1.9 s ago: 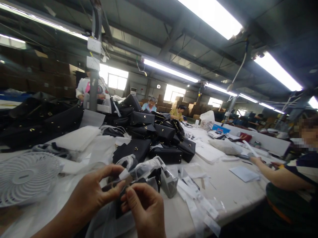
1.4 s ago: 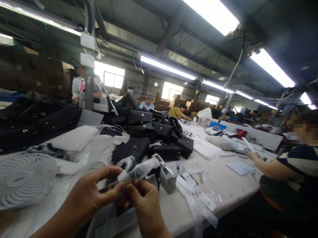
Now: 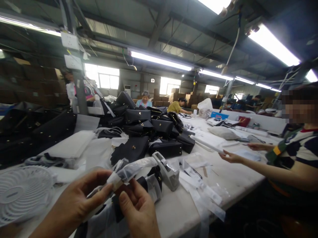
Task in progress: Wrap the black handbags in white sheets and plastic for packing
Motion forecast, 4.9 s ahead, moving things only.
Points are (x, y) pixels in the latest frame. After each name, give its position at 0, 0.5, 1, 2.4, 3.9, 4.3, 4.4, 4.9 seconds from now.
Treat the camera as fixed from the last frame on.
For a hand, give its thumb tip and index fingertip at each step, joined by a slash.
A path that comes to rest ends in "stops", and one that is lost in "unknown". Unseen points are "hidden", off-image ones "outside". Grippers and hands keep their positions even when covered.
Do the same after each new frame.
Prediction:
black handbag with wrapped handle: (124, 202) (123, 205) (123, 207) (118, 212) hidden (135, 207) stops
translucent plastic sleeve: hidden hidden hidden hidden (195, 192) (199, 195) (172, 231) outside
left hand: (115, 184)/(115, 177) (119, 194)/(115, 181) (110, 176)/(112, 162) outside/(84, 195) unknown
right hand: (120, 192)/(120, 176) (120, 179)/(121, 175) (154, 175)/(152, 164) (138, 171)/(140, 146) (188, 175)/(191, 176) (192, 177)/(190, 174) (186, 206)/(185, 197) outside

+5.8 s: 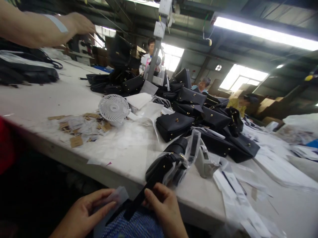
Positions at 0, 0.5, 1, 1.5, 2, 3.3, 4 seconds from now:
translucent plastic sleeve: (113, 204) (106, 212) (106, 211) (110, 211) (109, 214) (146, 191) (142, 195)
left hand: (116, 202)/(119, 193) (112, 212)/(110, 212) (110, 206)/(114, 204) (111, 207)/(113, 205) (113, 209)/(114, 204) (160, 172)/(158, 170) (155, 174)/(151, 172)
right hand: (144, 188)/(143, 196) (143, 183)/(138, 190) (143, 184)/(140, 189) (144, 183)/(141, 190) (143, 183)/(140, 192) (158, 185)/(152, 179) (161, 171)/(154, 181)

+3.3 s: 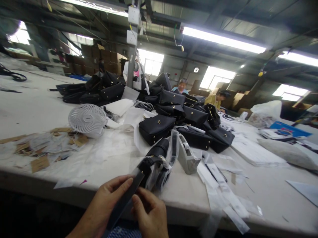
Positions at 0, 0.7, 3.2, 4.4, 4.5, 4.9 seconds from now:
translucent plastic sleeve: (122, 204) (117, 210) hidden hidden (131, 185) (130, 186)
piece of clear tape: hidden hidden (196, 155) (169, 187) (155, 192) (134, 180)
left hand: (135, 180)/(137, 177) (130, 183)/(130, 181) unknown
right hand: (134, 193)/(131, 188) (136, 178)/(132, 190) (196, 150)/(196, 153) (170, 180)/(167, 188) (157, 184)/(154, 193) (132, 176)/(134, 188)

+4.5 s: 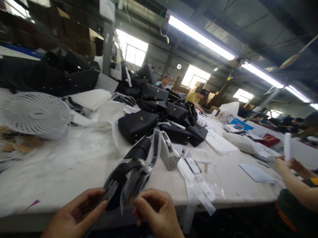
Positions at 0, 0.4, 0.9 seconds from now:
translucent plastic sleeve: (105, 197) (103, 202) (98, 206)
piece of clear tape: (135, 204) (109, 193) (106, 197)
right hand: (137, 195)/(134, 204) (105, 189)/(108, 202) (105, 197)/(101, 202)

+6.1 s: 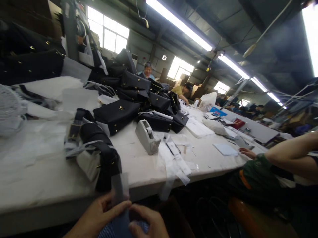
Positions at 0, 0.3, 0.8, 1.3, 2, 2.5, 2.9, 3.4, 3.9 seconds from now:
black handbag with wrapped handle: (94, 151) (97, 154) (94, 155) (93, 158) (93, 157) (94, 157) (93, 157) (96, 155) (96, 149)
translucent plastic sleeve: (120, 205) (117, 225) outside outside outside outside outside (107, 228) (118, 209)
left hand: (130, 201)/(129, 198) (128, 234)/(127, 233) outside outside outside (83, 237)/(92, 231) (90, 237)/(98, 229) (107, 207)/(113, 200) (109, 175)/(108, 173)
right hand: (130, 223)/(129, 211) (120, 195)/(116, 191) (108, 208)/(106, 212) (102, 202)/(102, 216) (101, 203)/(99, 210) (105, 200)/(102, 210) (100, 204)/(101, 222) (122, 197)/(119, 183) (115, 175)/(111, 180)

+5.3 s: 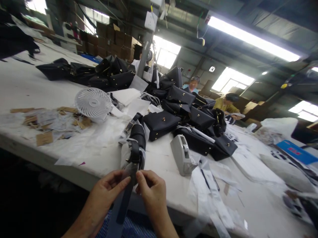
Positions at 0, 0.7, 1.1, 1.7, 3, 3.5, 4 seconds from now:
black handbag with wrapped handle: (134, 147) (126, 143) (124, 142) (122, 146) hidden hidden hidden
translucent plastic sleeve: (122, 205) (110, 197) (111, 185) (109, 179) hidden hidden hidden
piece of clear tape: hidden hidden hidden hidden (193, 156) (195, 166) (146, 185)
left hand: (133, 177)/(131, 173) (119, 169)/(120, 169) (112, 179)/(119, 172) (103, 197)/(114, 186) unknown
right hand: (136, 171)/(132, 177) (123, 166)/(122, 180) (120, 165)/(119, 178) (119, 164)/(118, 184) (194, 153)/(191, 158) (197, 164)/(194, 171) (148, 179)/(144, 185)

